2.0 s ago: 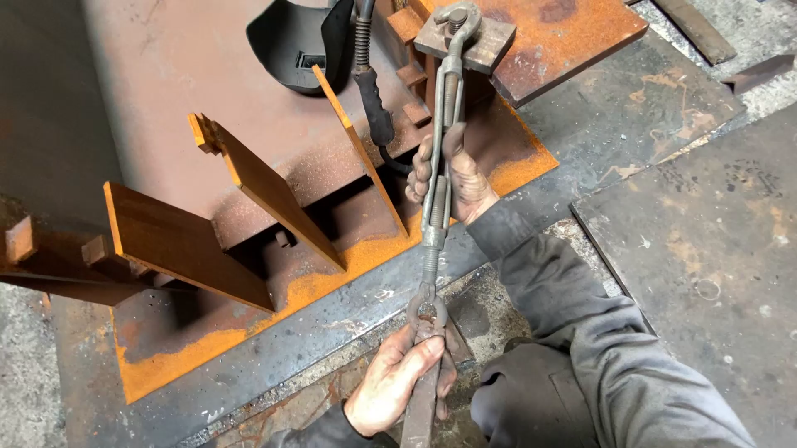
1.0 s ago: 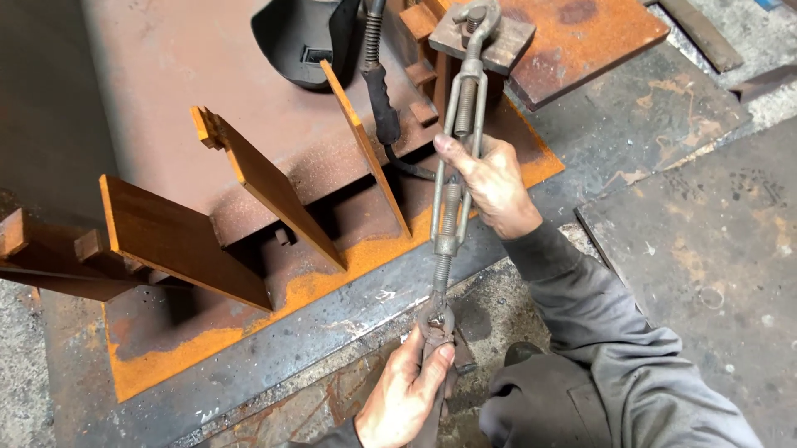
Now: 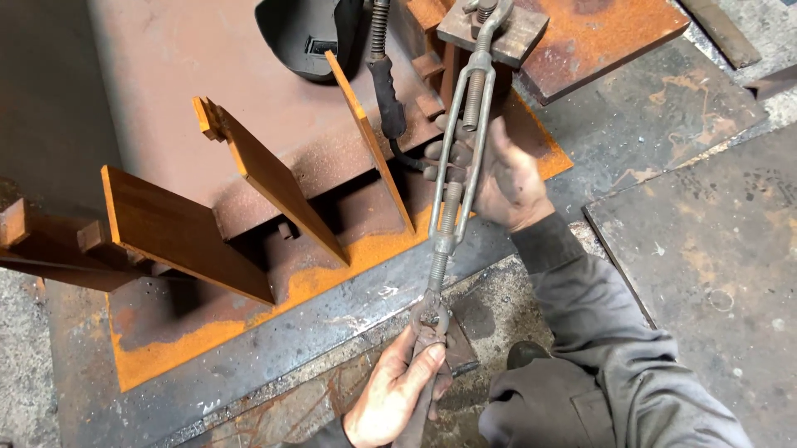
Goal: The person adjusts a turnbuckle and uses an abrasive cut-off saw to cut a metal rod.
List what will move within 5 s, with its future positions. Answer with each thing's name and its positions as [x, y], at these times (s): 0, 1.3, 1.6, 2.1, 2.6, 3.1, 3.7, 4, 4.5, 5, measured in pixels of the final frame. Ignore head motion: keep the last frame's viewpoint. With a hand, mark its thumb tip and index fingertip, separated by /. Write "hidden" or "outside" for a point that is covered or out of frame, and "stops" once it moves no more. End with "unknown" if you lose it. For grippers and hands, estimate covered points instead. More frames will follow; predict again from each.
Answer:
left hand: [439, 350]/[448, 330] [437, 354]/[445, 337] [435, 351]/[441, 329] [441, 350]/[445, 328] [448, 351]/[446, 325] [419, 326]/[449, 345] [424, 329]/[459, 348] [445, 358]/[420, 358] [451, 366]/[409, 355] [421, 358]/[424, 381]
right hand: [503, 118]/[447, 128] [454, 144]/[461, 165] [502, 112]/[437, 126] [460, 127]/[453, 144] [503, 128]/[442, 143] [474, 124]/[444, 143] [470, 127]/[448, 146] [470, 130]/[453, 146] [469, 133]/[452, 147] [473, 138]/[448, 151]

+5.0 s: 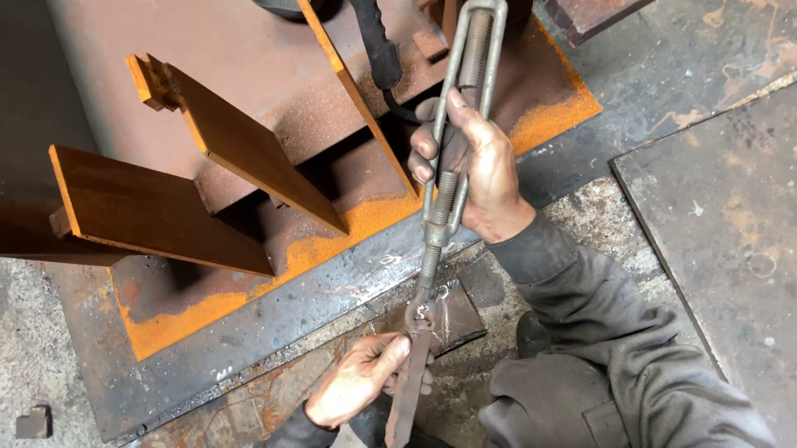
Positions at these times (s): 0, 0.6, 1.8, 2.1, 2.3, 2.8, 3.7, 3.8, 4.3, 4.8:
left hand: [405, 345]/[411, 364] [413, 351]/[426, 331] [440, 355]/[414, 328] [429, 346]/[411, 327] [411, 345]/[434, 326] [388, 315]/[413, 327] [421, 335]/[405, 316] [409, 339]/[418, 326] [394, 337]/[422, 338] [403, 350]/[430, 347]

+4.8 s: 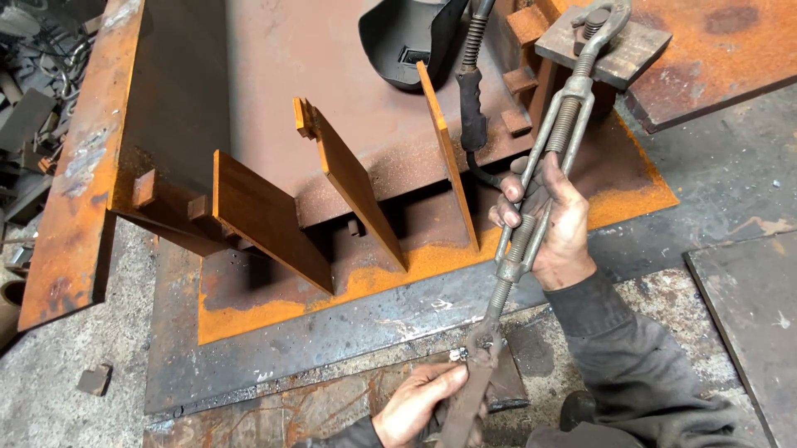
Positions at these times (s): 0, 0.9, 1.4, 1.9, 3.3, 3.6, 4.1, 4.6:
steel turnbuckle with hook and flat bar end: [524, 233] [527, 233] [526, 232] [524, 235] [527, 225] [514, 227] [517, 213] [516, 212]
left hand: [461, 371]/[484, 380] [463, 367]/[482, 365] [464, 361]/[489, 387] [485, 382]/[473, 370] [469, 380]/[475, 379] [438, 428]/[444, 408] [446, 397]/[446, 390] [445, 385]/[442, 376]
right hand: [559, 157]/[522, 166] [561, 158]/[528, 170] [561, 159]/[524, 171] [557, 161]/[522, 173] [567, 150]/[530, 158] [564, 142]/[529, 156] [550, 138]/[518, 146] [579, 142]/[518, 134]

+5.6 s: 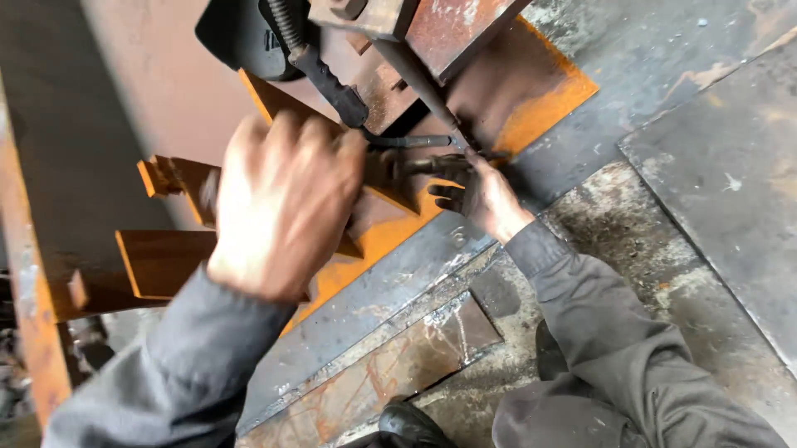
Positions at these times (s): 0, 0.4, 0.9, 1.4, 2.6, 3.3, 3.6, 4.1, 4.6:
steel turnbuckle with hook and flat bar end: [386, 165] [409, 148] [410, 144] [438, 143] [444, 230] [384, 249] [350, 223] [363, 218] [350, 223]
left hand: [338, 162]/[335, 150] [375, 78]/[377, 83] [376, 123]/[353, 86] [368, 139]/[327, 112] [340, 307]/[342, 269] [391, 399]/[381, 389] [378, 393]/[370, 394] [353, 381]/[381, 376] [361, 391]/[361, 371]
right hand: [470, 148]/[442, 161] [474, 158]/[446, 174] [477, 163]/[450, 180] [485, 196]/[471, 195] [479, 219]/[461, 230] [395, 230]/[380, 217] [353, 189]/[334, 177] [366, 138]/[314, 150] [316, 156]/[337, 161]

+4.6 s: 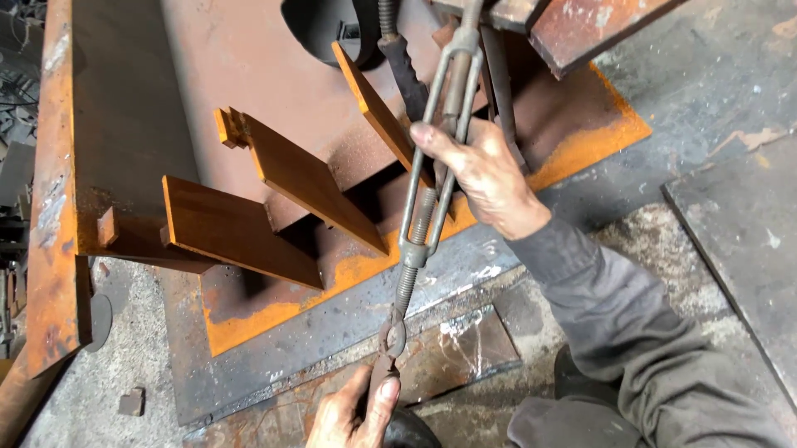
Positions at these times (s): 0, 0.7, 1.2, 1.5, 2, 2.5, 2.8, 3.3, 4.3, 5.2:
steel turnbuckle with hook and flat bar end: [423, 214] [431, 214] [434, 214] [443, 214] [441, 216] [442, 215] [443, 213] [443, 218] [447, 223] [450, 223]
left hand: [391, 384]/[388, 367] [398, 389]/[408, 367] [393, 383]/[409, 414] [417, 381]/[413, 382] [394, 361]/[412, 387] [408, 368]/[399, 383] [392, 358]/[414, 367] [430, 371]/[402, 350] [430, 379]/[418, 367] [419, 378]/[430, 367]
right hand: [425, 140]/[430, 152] [442, 148]/[429, 123] [467, 141]/[453, 116] [438, 151]/[446, 130] [439, 147]/[438, 148] [444, 145]/[439, 149] [445, 145]/[443, 153] [445, 148]/[443, 157] [450, 152]/[449, 160] [454, 154]/[449, 161]

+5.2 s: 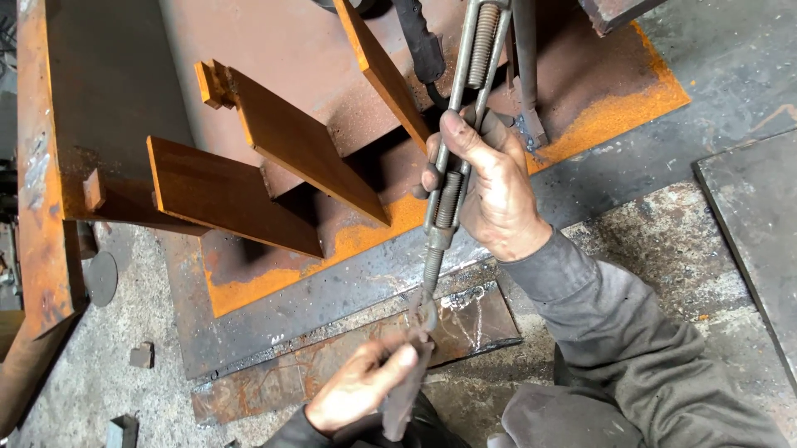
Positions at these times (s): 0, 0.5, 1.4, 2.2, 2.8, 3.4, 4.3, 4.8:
left hand: [413, 358]/[426, 343] [421, 371]/[431, 356] [391, 331]/[418, 347] [410, 350]/[403, 337] [409, 353]/[392, 329] [397, 345]/[418, 336] [385, 325]/[411, 338] [396, 325]/[417, 339]
right hand: [454, 118]/[449, 126] [457, 118]/[452, 130] [452, 117]/[447, 129] [451, 120]/[449, 130] [457, 117]/[446, 127] [468, 112]/[455, 130] [469, 117]/[458, 134] [470, 119]/[455, 141]

